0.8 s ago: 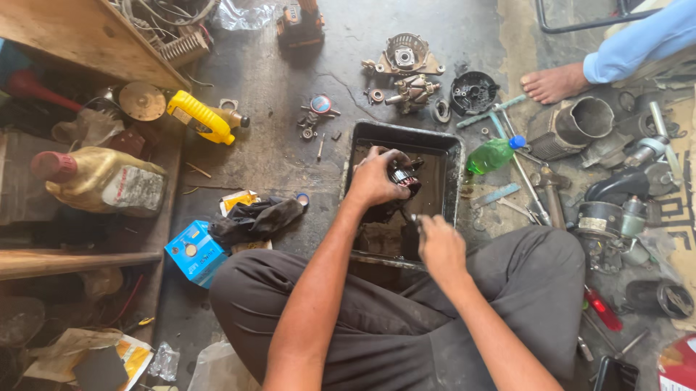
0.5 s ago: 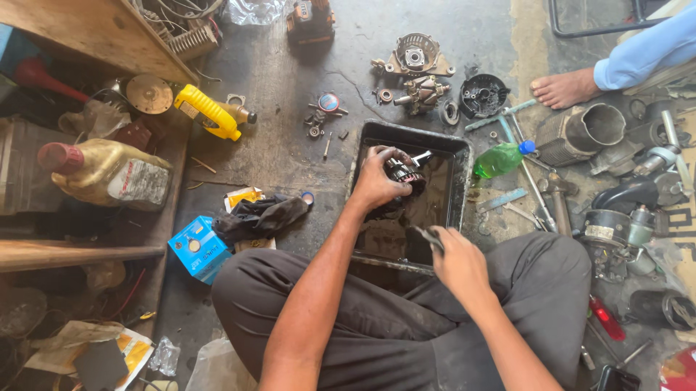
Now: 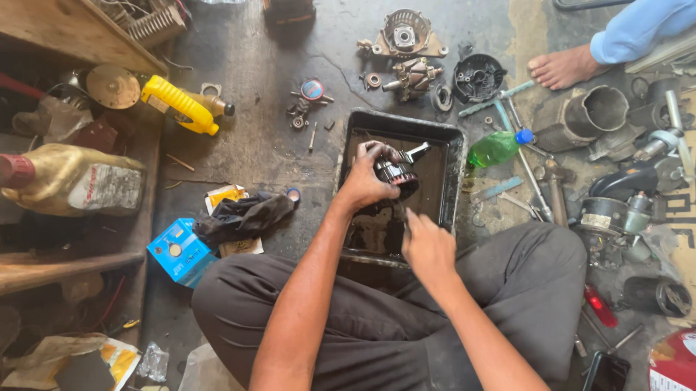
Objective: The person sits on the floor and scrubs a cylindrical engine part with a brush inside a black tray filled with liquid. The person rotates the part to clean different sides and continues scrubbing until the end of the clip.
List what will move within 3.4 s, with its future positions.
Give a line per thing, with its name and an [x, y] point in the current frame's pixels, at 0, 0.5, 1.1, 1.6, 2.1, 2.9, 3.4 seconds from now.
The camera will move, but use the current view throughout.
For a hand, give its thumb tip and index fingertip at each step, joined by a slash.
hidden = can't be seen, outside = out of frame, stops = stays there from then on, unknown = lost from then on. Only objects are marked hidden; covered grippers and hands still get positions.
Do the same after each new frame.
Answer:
dark cylindrical engine part with shaft: [396, 172] [397, 173] [398, 178] [398, 179] [398, 180] [400, 184] [403, 191]
small cleaning brush: [407, 218] [400, 221] [402, 227] [402, 216] [407, 227] [448, 231] [436, 229]
left hand: [396, 194]/[393, 163] [395, 195]/[394, 163] [395, 196]/[393, 163] [396, 206]/[394, 172] [395, 201]/[391, 155] [403, 207]/[394, 157] [404, 210]/[396, 157]
right hand: [408, 227]/[407, 212] [400, 228]/[401, 213] [400, 228]/[400, 212] [404, 236]/[403, 223] [410, 238]/[409, 215] [444, 245]/[447, 234] [440, 237]/[439, 226]

